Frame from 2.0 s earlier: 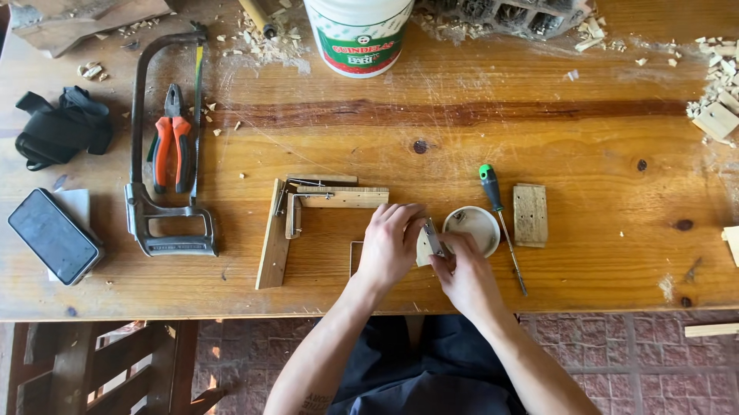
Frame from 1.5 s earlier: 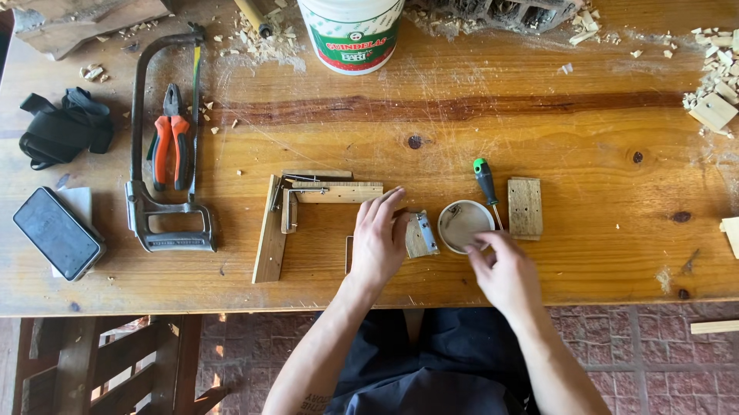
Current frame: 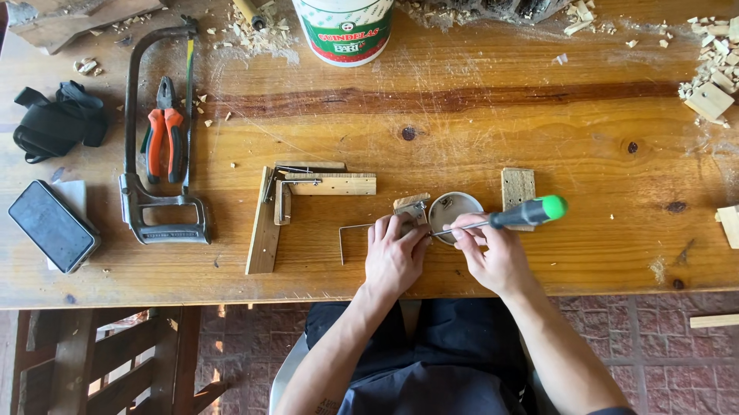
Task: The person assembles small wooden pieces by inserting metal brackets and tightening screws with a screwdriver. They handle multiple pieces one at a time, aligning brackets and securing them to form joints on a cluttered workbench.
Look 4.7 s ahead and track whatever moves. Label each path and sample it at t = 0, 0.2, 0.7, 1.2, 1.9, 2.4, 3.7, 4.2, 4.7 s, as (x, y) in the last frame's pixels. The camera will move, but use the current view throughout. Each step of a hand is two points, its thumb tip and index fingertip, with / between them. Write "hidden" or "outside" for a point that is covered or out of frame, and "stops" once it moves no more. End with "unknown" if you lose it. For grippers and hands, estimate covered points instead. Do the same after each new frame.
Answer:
screwdriver with green and black handle: (490, 221) (478, 227) (468, 235) (468, 236) (459, 240) (459, 222) (499, 212) stops
left hand: (428, 240)/(428, 229) (427, 239)/(428, 230) (428, 242)/(427, 230) (428, 241)/(427, 231) (427, 242)/(423, 234) (429, 241)/(426, 232) (430, 242)/(429, 233) (448, 243)/(441, 240) (420, 234)/(423, 222)
right hand: (455, 231)/(457, 224) (448, 235)/(447, 228) (439, 233)/(434, 225) (438, 232)/(446, 233) (431, 245)/(435, 238) (440, 228)/(436, 220) (469, 218)/(465, 214) stops

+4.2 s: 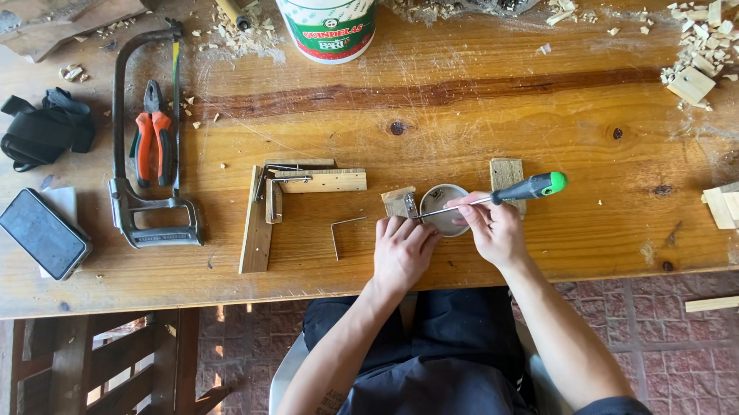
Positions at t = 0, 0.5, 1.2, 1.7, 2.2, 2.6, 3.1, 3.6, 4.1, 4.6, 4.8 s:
screwdriver with green and black handle: (491, 198) (493, 201) (450, 191) (434, 190) (433, 190) (432, 194) (434, 192) (452, 186) stops
left hand: (440, 235)/(433, 232) (412, 227)/(415, 215) (410, 227)/(416, 214) (409, 226)/(416, 213) (411, 228)/(417, 214) stops
right hand: (461, 206)/(460, 202) (460, 206)/(457, 201) (429, 197)/(419, 194) (419, 198)/(420, 186) (425, 195)/(424, 185) (421, 198)/(420, 189) (419, 198)/(422, 189) (434, 193)/(426, 185) (440, 195)/(434, 189) stops

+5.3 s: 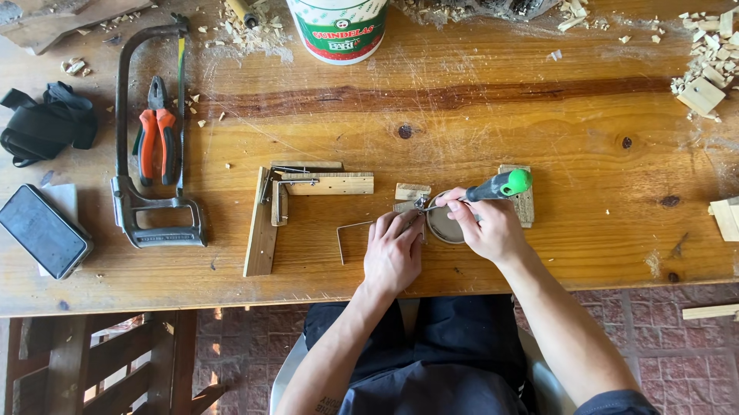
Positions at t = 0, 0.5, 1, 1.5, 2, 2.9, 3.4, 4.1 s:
screwdriver with green and black handle: (466, 197) (467, 197) (467, 195) (471, 198) (510, 204) (475, 215) (445, 226) (433, 223)
small wooden block: (406, 209) (407, 209) (409, 213) (420, 230) (417, 215) stops
small wooden block: (412, 191) (413, 193) (412, 192) (416, 190) (395, 210) (414, 223) stops
metal L-bracket: (421, 202) (422, 202) (422, 206) (426, 207) (417, 197) (405, 210) stops
left hand: (419, 237)/(424, 218) (420, 238)/(425, 218) (434, 252)/(443, 232) (425, 204)/(427, 180) (394, 217)/(388, 203) (413, 233)/(409, 222) stops
right hand: (450, 202)/(444, 196) (449, 203)/(444, 196) (449, 201)/(445, 193) (449, 204)/(444, 198) (481, 210)/(472, 206) (454, 220)/(448, 214) (420, 225)/(417, 222) (417, 228)/(414, 222)

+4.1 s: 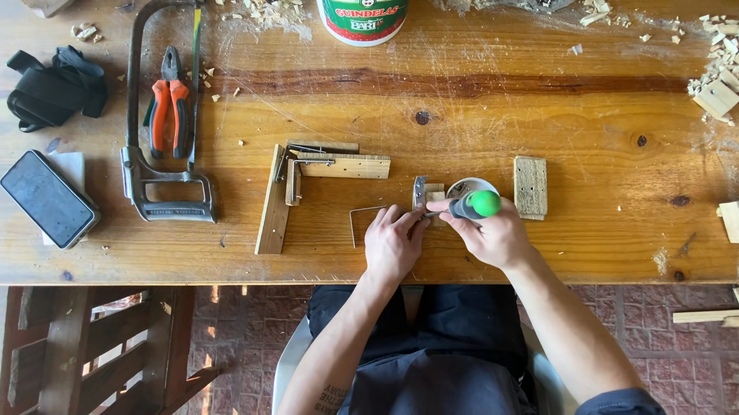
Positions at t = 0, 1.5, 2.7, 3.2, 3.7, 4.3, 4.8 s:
screwdriver with green and black handle: (454, 207) (480, 192) (478, 191) (505, 196) (511, 190) stops
metal L-bracket: (418, 197) (420, 196) (418, 196) (418, 196) (414, 172) (417, 166) (416, 160)
left hand: (427, 220)/(423, 208) (453, 227)/(462, 222) (415, 209)/(410, 209) (391, 205)/(390, 200) (406, 199)/(407, 193) (399, 202)/(397, 198) (434, 186)/(430, 164)
right hand: (437, 211)/(434, 206) (459, 195)/(450, 191) (456, 192)/(451, 189) (484, 204)/(479, 202) (504, 202)/(513, 198) (514, 207)/(521, 205) (501, 214)/(504, 212)

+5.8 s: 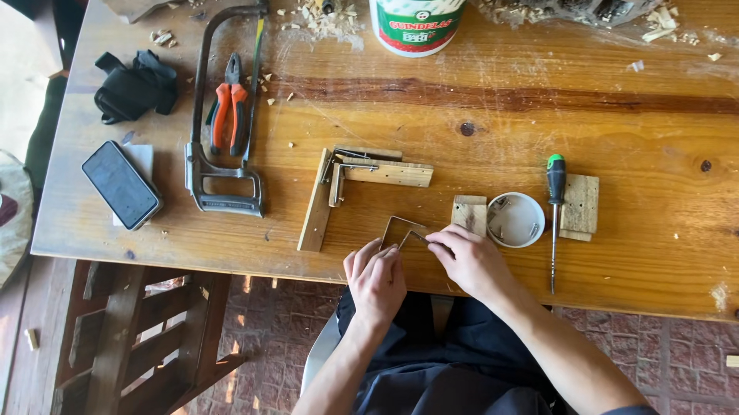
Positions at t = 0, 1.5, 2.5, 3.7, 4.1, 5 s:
small wooden block: (473, 212) (468, 213) (471, 205) (587, 198) (592, 207) (592, 207)
small wooden block: (463, 219) (459, 227) (462, 211) (579, 209) stops
metal L-bracket: (411, 232) (393, 215) stops
L-shaped wooden joint with long and short slats: (373, 172) (373, 172) (373, 172) (373, 172) (373, 172) (403, 181)
left hand: (399, 253)/(399, 253) (462, 239)/(449, 213) (465, 224)/(450, 200) (578, 228)/(582, 203) (509, 229)/(512, 204) (380, 220)/(362, 197)
right hand: (432, 246)/(427, 240) (484, 249)/(487, 237) (481, 217)/(479, 204) (590, 224)/(604, 197) (538, 217)/(546, 194) (468, 183)/(460, 173)

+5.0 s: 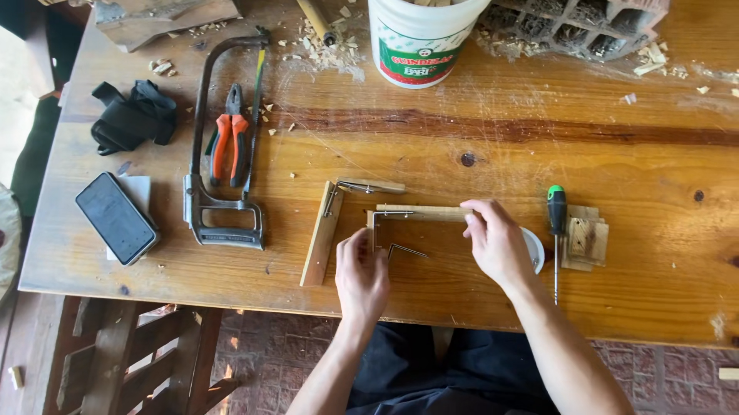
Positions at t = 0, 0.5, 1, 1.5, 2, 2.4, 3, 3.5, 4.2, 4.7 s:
screwdriver with green and black handle: (557, 237) (557, 237) (557, 237) (557, 237) (557, 237) (547, 239) (556, 248) (516, 256) (503, 266) (488, 261)
L-shaped wooden joint with long and short slats: (406, 213) (477, 205) stops
left hand: (383, 253)/(365, 230) (450, 243)/(447, 224) (456, 253)/(462, 241) (467, 255)/(464, 242) (464, 254)/(459, 248) stops
right hand: (471, 217)/(463, 206) (517, 184)/(527, 163) (485, 190)/(489, 187) (539, 204)/(551, 190) (545, 275)/(561, 268) (541, 277)/(544, 267) (506, 251)/(507, 243) (487, 257)/(482, 253) (476, 259)/(481, 259) (480, 259)/(474, 257)

